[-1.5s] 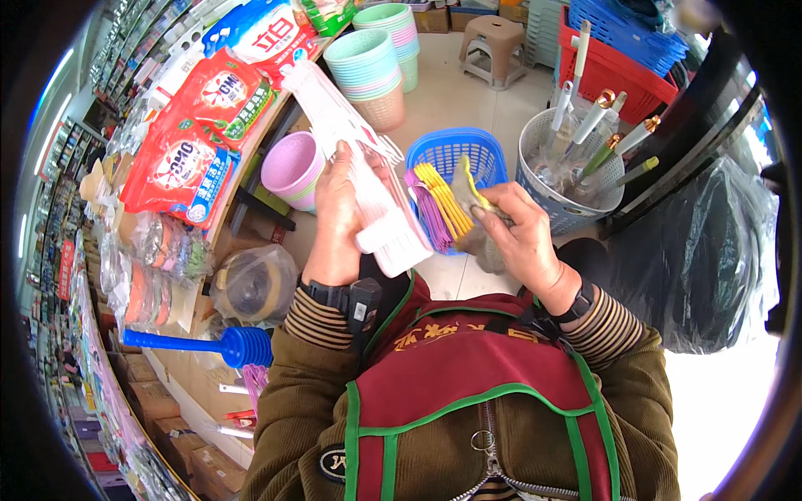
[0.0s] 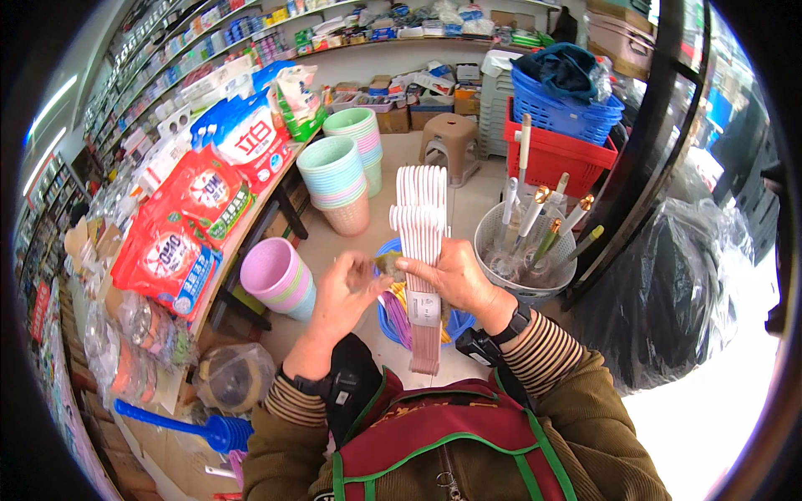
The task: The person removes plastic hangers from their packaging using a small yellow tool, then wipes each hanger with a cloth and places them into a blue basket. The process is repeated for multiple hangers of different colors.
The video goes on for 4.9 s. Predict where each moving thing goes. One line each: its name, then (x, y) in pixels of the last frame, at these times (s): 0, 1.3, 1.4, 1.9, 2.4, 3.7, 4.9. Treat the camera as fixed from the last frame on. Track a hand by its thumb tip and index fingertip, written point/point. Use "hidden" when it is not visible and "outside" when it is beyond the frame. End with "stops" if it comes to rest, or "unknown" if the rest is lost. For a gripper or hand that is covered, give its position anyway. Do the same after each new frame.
bundle of pale pink hangers: (422, 269) (400, 311) (405, 316) (413, 331) (386, 366) (361, 360) (390, 315)
grey cloth with yellow edge: (390, 266) (487, 289) (480, 286) (436, 322) (354, 348) (406, 369) (416, 292)
left hand: (389, 279)/(374, 265) (417, 323)/(426, 288) (422, 345)/(438, 304) (426, 359)/(434, 348) (380, 419)/(382, 404) (343, 431)/(343, 421) (406, 332)/(416, 326)
right hand: (402, 264)/(408, 253) (478, 250)/(478, 245) (484, 239)/(480, 243) (426, 291)/(423, 278) (372, 354)/(374, 341) (393, 329)/(403, 324) (401, 255)/(397, 239)

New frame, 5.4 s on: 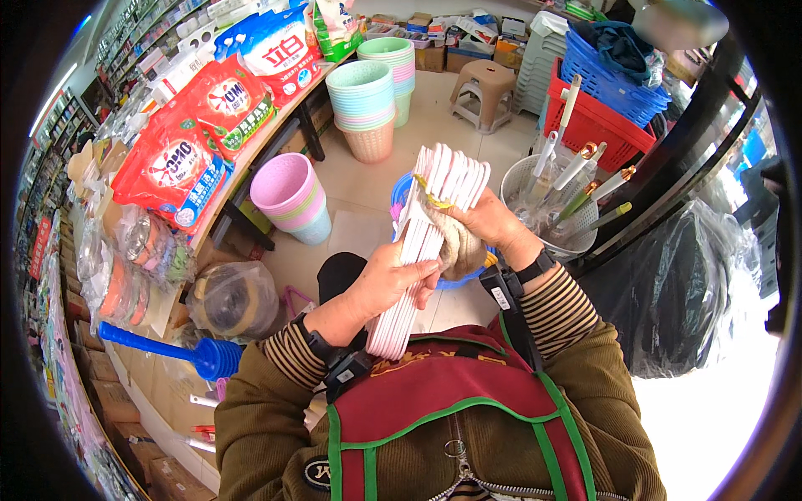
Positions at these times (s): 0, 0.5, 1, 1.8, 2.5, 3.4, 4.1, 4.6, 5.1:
bundle of pale pink hangers: (420, 240) (418, 229) (438, 261) (436, 262) (423, 250) (414, 224) (417, 224) (403, 224) (416, 241)
grey cloth with yellow edge: (456, 238) (472, 222) (455, 217) (486, 239) (435, 168) (442, 131) (440, 142) (421, 193) (449, 157)
left hand: (435, 265)/(438, 267) (426, 243)/(438, 243) (458, 270)/(462, 275) (445, 278)/(448, 283) (433, 263)/(434, 264) (426, 244)/(424, 243) (416, 241)/(420, 251) (393, 298)/(394, 298) (385, 326)/(391, 316)
right hand: (433, 208)/(428, 186) (489, 179)/(475, 179) (440, 189)/(492, 146) (469, 186)/(466, 171) (436, 161)/(443, 142) (455, 168)/(448, 140) (447, 181)/(456, 147) (452, 238)/(433, 217) (470, 185)/(456, 157)

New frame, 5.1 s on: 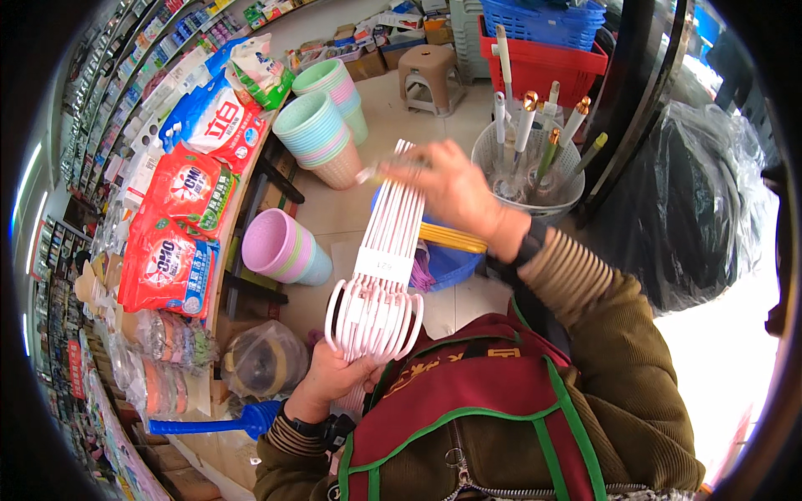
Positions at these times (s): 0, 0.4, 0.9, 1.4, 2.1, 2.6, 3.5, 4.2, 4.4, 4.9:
bundle of pale pink hangers: (382, 266) (336, 254) (354, 269) (369, 270) (360, 256) (388, 246) (340, 183) (318, 213) (328, 218) (278, 212)
grey cloth with yellow edge: (382, 173) (420, 166) (417, 253) (494, 174) (446, 182) (448, 172) (440, 226) (402, 227) (389, 229) (436, 222)
left hand: (379, 355)/(383, 344) (308, 313)/(334, 328) (330, 330)/(350, 341) (350, 337)/(363, 348) (318, 307)/(341, 322) (362, 298)/(381, 326) (313, 262)/(275, 212) (284, 259)/(293, 253) (289, 248)/(298, 256) (197, 216)/(215, 249)
right hand: (416, 191)/(387, 172) (445, 160)/(433, 140) (403, 247)/(388, 252) (442, 194)/(421, 173) (442, 182)/(438, 171) (427, 153)/(444, 146) (438, 197)/(429, 193) (386, 226)/(406, 204) (382, 225)/(398, 214) (435, 199)/(431, 185)

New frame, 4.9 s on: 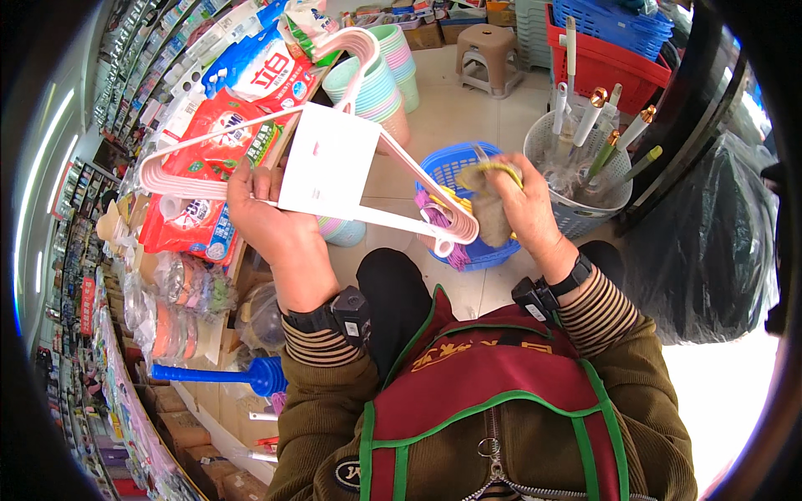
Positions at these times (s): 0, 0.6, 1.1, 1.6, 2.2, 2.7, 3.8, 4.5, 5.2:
bundle of pale pink hangers: (328, 163) (368, 192) (392, 231) (359, 243) (357, 250) (346, 252) (363, 261) (358, 254) (508, 169)
grey cloth with yellow edge: (489, 200) (492, 227) (447, 207) (411, 199) (411, 245) (424, 228) (438, 213) (456, 305) hidden
left hand: (238, 157)/(253, 194) (303, 143)/(312, 168) (380, 188)/(369, 201) (349, 199)/(351, 187) (345, 216)/(346, 197) (328, 213)/(320, 192) (268, 272)/(304, 263) (196, 249)/(242, 231) (492, 252)/(484, 240)
right hand: (492, 177)/(489, 162) (478, 206)/(496, 197) (419, 194)/(425, 175) (382, 183)/(383, 169) (371, 233)/(371, 223) (394, 176)/(407, 175) (430, 187)/(430, 177) (430, 318)/(424, 292) (544, 197)/(555, 180)

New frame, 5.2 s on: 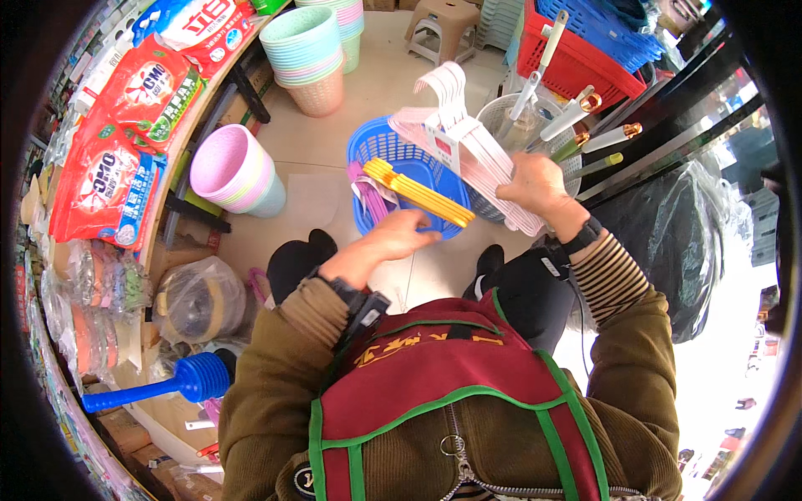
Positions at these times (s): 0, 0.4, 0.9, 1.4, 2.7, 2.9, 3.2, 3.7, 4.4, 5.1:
bundle of pale pink hangers: (466, 153) (469, 163) (430, 188) (412, 196) stops
grey cloth with yellow edge: hidden hidden hidden (445, 244) (474, 219) (478, 215) (461, 216) (458, 229) (403, 198) (487, 129)
bundle of yellow hangers: (419, 193) (410, 185) (393, 189) (388, 204) stops
bundle of purple-pink hangers: hidden hidden hidden hidden (276, 308) (276, 308) (276, 308) (290, 305) (224, 209) (399, 133)
left hand: (436, 240)/(425, 225) (462, 249)/(470, 209) (413, 254)/(428, 241) (408, 262)/(412, 254) (239, 309)/(237, 303) (232, 365)/(231, 361) (316, 341)/(315, 342) (320, 326)/(316, 329) (240, 270)/(252, 265) (386, 224)/(402, 224)
right hand: (502, 189)/(514, 171) (497, 198)/(509, 187) (441, 225)/(461, 216) (422, 224)/(430, 219) (434, 223)/(446, 220) (462, 192)/(462, 191) (448, 186)/(446, 186) (447, 203)/(448, 201) (419, 170)/(402, 167) (498, 111)/(520, 92)

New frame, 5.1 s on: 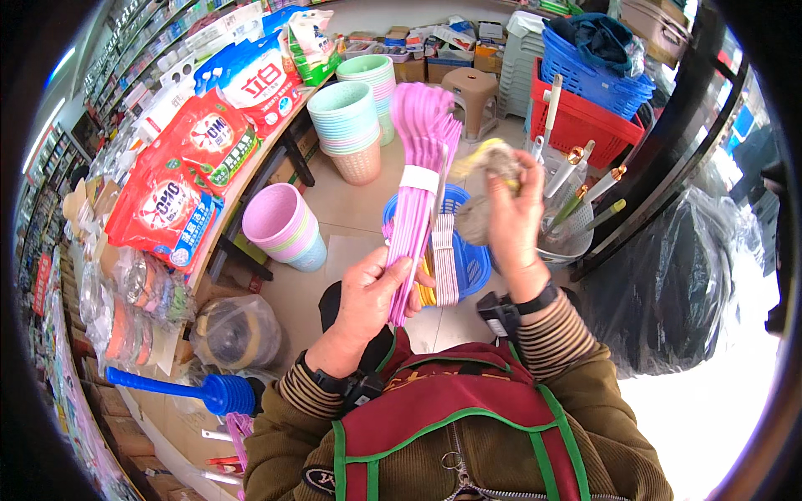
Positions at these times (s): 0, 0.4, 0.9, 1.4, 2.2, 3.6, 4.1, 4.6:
grey cloth with yellow edge: (484, 188) (459, 254) (447, 242) (452, 261) (440, 269) (417, 245) (426, 293) (464, 285)
bundle of purple-pink hangers: (419, 194) (439, 186) (421, 219) (400, 236) (393, 241) (369, 210) (367, 216) (368, 209)
left hand: (407, 259)/(419, 261) (437, 263)/(438, 259) (428, 234)/(426, 234) (405, 227)/(409, 225) (400, 236)/(403, 228) (373, 203)/(372, 195) (368, 207)/(369, 204) (328, 199)/(361, 232)
right hand: (491, 173)/(508, 155) (442, 223)/(434, 224) (417, 267)/(434, 256) (460, 214)/(446, 218) (446, 225)/(430, 238) (406, 212)/(398, 210) (399, 292)/(401, 286) (446, 297)/(434, 279)

